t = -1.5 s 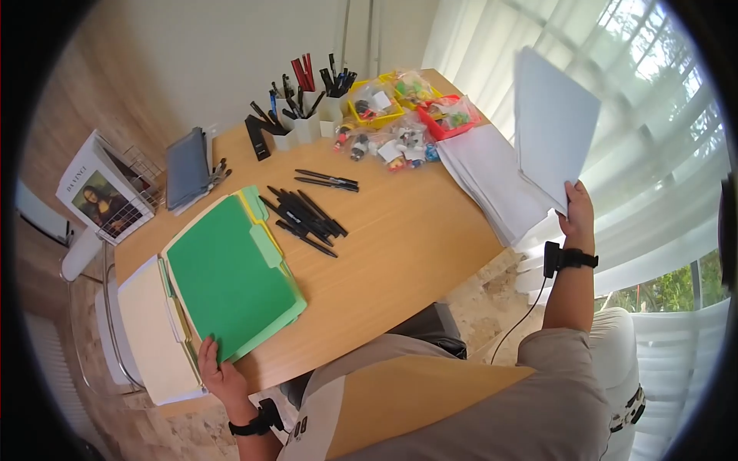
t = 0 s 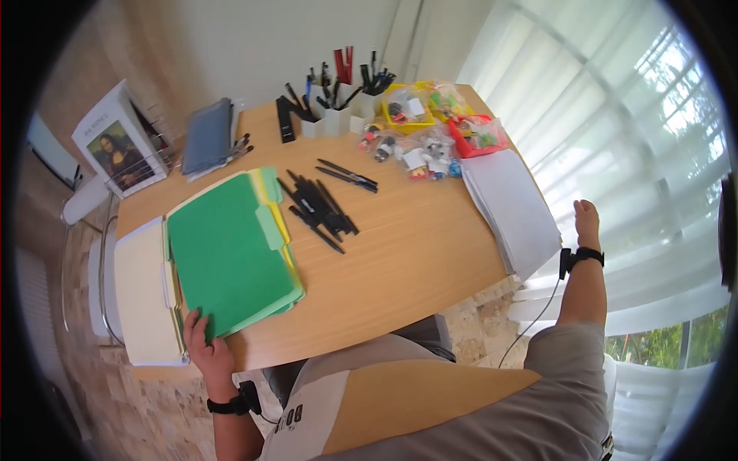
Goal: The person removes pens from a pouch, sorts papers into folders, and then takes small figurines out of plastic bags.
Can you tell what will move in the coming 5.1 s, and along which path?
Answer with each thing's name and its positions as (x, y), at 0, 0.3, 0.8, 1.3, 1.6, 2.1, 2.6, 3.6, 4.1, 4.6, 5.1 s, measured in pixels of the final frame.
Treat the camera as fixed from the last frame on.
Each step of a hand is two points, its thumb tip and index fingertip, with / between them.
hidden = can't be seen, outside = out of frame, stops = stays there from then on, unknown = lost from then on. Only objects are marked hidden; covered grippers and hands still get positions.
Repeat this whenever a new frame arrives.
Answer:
manila file folder: (148, 294) (148, 294) (144, 297) (167, 310) (143, 328) (115, 331) (113, 309) (230, 265) stops
white paper sheets: hidden hidden hidden (202, 355) (184, 322) (194, 313) (247, 269) (423, 219) (553, 195) (530, 223) (519, 210)
left hand: (209, 336)/(205, 318) (199, 345)/(187, 323) (172, 349)/(165, 347) (161, 369)/(146, 358) (147, 380)/(140, 373) (156, 380)/(153, 372) (180, 376)/(170, 360) (203, 348)/(200, 329) (208, 348)/(202, 330) (209, 344)/(205, 328) (208, 341)/(204, 329)
right hand: (578, 202)/(581, 200) (541, 220)/(543, 212) (424, 286)/(422, 281) (415, 272)/(415, 273) (416, 270)/(415, 271) (409, 270)/(409, 271) (294, 307)/(281, 278) (457, 263)/(456, 246) (575, 224)/(574, 214) (566, 233)/(562, 219) (554, 205)/(552, 192)

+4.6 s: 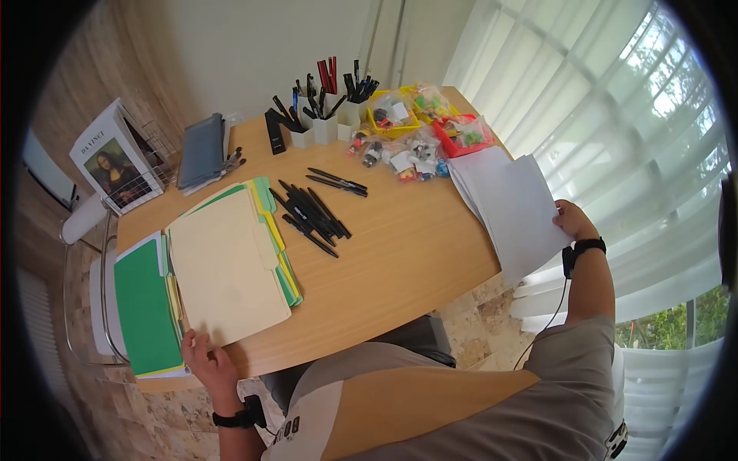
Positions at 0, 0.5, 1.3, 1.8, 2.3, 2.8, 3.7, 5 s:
white paper sheets: (521, 217) (510, 205) (496, 207) stops
green file folder: (145, 309) (145, 309) (145, 309) (142, 312) (148, 326) (144, 328) (84, 332) (228, 273)
white paper sheets: hidden hidden hidden hidden (175, 325) (178, 333) (184, 307) (520, 201)
left hand: (210, 352)/(205, 336) (209, 350)/(205, 337) (209, 352)/(202, 341) (175, 358)/(161, 353) (179, 386)/(156, 375) (154, 390)/(148, 382) (142, 395)/(132, 378) (214, 344)/(205, 331)
right hand: (557, 222)/(552, 209) (544, 196)/(541, 184) (463, 245)/(458, 241) (421, 262)/(419, 260) (425, 260)/(423, 258) (425, 261)/(424, 259) (328, 319)/(318, 294) (553, 229)/(548, 220)

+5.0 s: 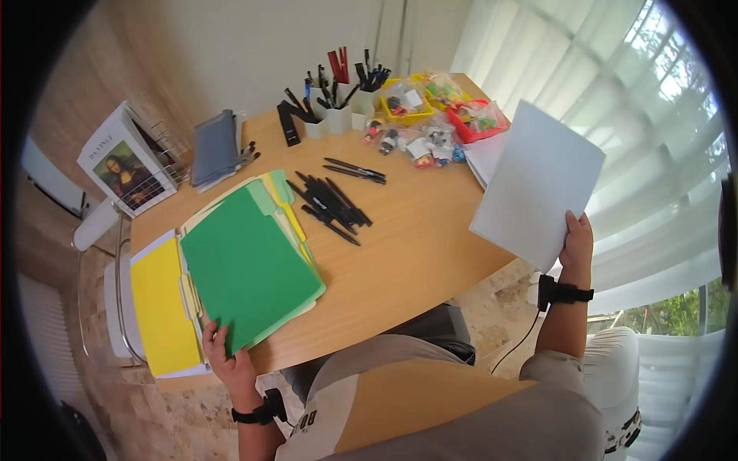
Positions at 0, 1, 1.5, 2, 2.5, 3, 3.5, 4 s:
white paper sheets: (537, 184) (520, 189) (514, 189) (520, 187) (494, 199) stops
yellow file folder: (164, 309) (164, 309) (164, 309) (164, 309) (164, 309) (162, 310) (189, 335) (148, 340)
white paper sheets: hidden hidden hidden hidden hidden (195, 347) (237, 365) (193, 342)
left hand: (236, 340)/(226, 327) (260, 340)/(234, 328) (257, 338)/(239, 327) (247, 339)/(233, 328) (224, 361)/(210, 354) (191, 366)/(184, 363) (203, 394)/(182, 385) (176, 405)/(170, 395)
right hand: (570, 212)/(565, 202) (550, 173)/(552, 169) (527, 190)/(533, 173) (536, 230)/(552, 230) (513, 221)/(532, 210) (409, 254)/(415, 232) stops

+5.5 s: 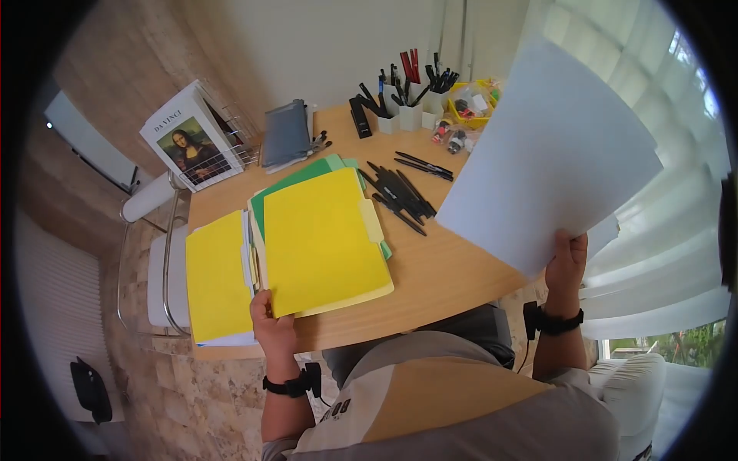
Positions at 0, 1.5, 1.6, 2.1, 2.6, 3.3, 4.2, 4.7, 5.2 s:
white paper sheets: (548, 161) (582, 198) (580, 197) (574, 197) stops
yellow file folder: (219, 277) (219, 277) (219, 277) (219, 277) (219, 277) (205, 284) (208, 307) (208, 327) (326, 246)
white paper sheets: hidden hidden hidden hidden hidden (244, 291) (244, 315) (270, 390) (382, 323)
left hand: (292, 306)/(276, 294) (308, 311)/(283, 296) (308, 311)/(284, 295) (310, 308)/(286, 292) (286, 317)/(258, 306) (231, 338)/(223, 338) (198, 367)/(195, 358) (171, 374)/(154, 366) (267, 319)/(258, 310)
right hand: (564, 232)/(564, 217) (607, 187)/(609, 186) (608, 188)/(610, 183) (620, 227)/(613, 212) (603, 193)/(605, 177) (484, 263)/(481, 253) (483, 254)/(479, 250) (467, 263)/(465, 257) (386, 292)/(379, 269)

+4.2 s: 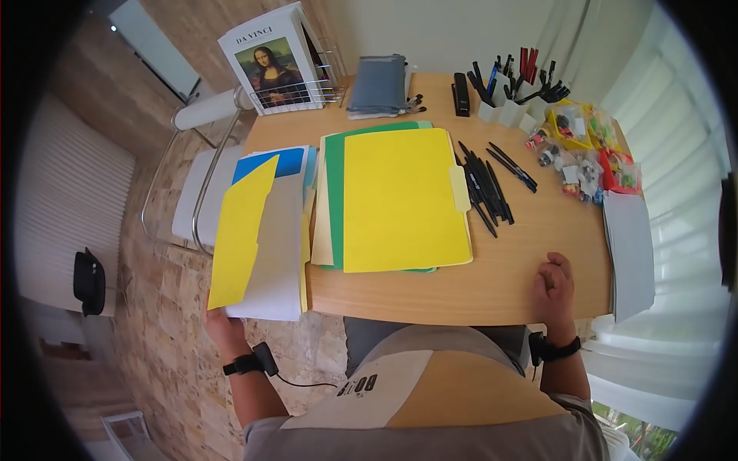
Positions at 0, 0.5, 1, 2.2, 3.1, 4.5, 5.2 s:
yellow file folder: (242, 236) (243, 263) (397, 213) (245, 208) (388, 197) (378, 199) (378, 199)
white paper sheets: (277, 254) (285, 343) (425, 310) (423, 226) (655, 249) (631, 254) (631, 254)
left hand: (213, 296)/(212, 286) (185, 307)/(168, 292) (315, 273)/(308, 261) (315, 304)/(309, 281) (341, 276)/(350, 254) (329, 277)/(332, 255) (289, 266)/(271, 254)
right hand: (543, 277)/(543, 272) (529, 281)/(530, 275) (451, 285)/(448, 257) (471, 279)/(469, 251) (654, 308)/(655, 296) (671, 270)/(677, 259) (559, 280)/(558, 272)

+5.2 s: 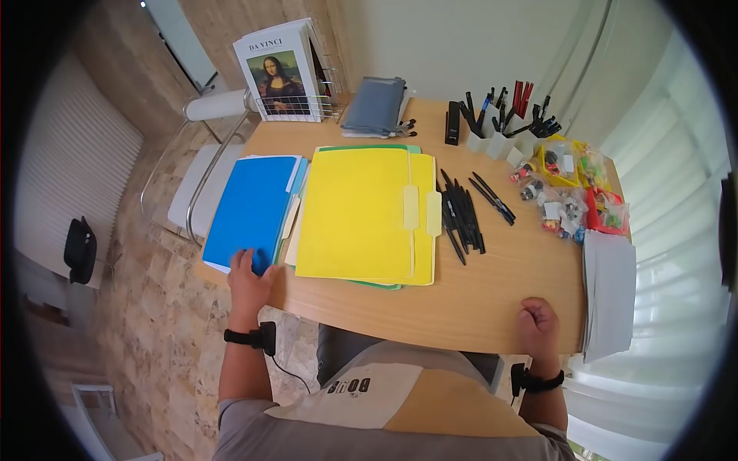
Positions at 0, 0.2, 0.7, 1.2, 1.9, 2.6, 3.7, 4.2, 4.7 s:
blue file folder: (250, 213) (249, 211) (252, 221) (251, 224) (186, 239) (152, 187) (274, 190) (370, 228) (373, 221)
white paper sheets: hidden hidden (274, 266) (274, 266) (253, 239) (300, 197) (457, 257) (650, 274) (614, 303)
left hand: (266, 265)/(251, 252) (264, 262)/(253, 256) (247, 281)/(231, 265) (240, 284)/(230, 270) (208, 288)/(209, 282) (199, 276)/(209, 256) (274, 270)/(274, 253) (314, 279)/(318, 263) (336, 294)/(321, 267)
right hand: (524, 313)/(524, 305) (525, 313)/(524, 308) (525, 314)/(524, 311) (523, 314)/(523, 311) (521, 314)/(523, 310) (473, 318)/(477, 298) (482, 303)/(487, 280) (653, 333)/(664, 316) (632, 324)/(635, 312)

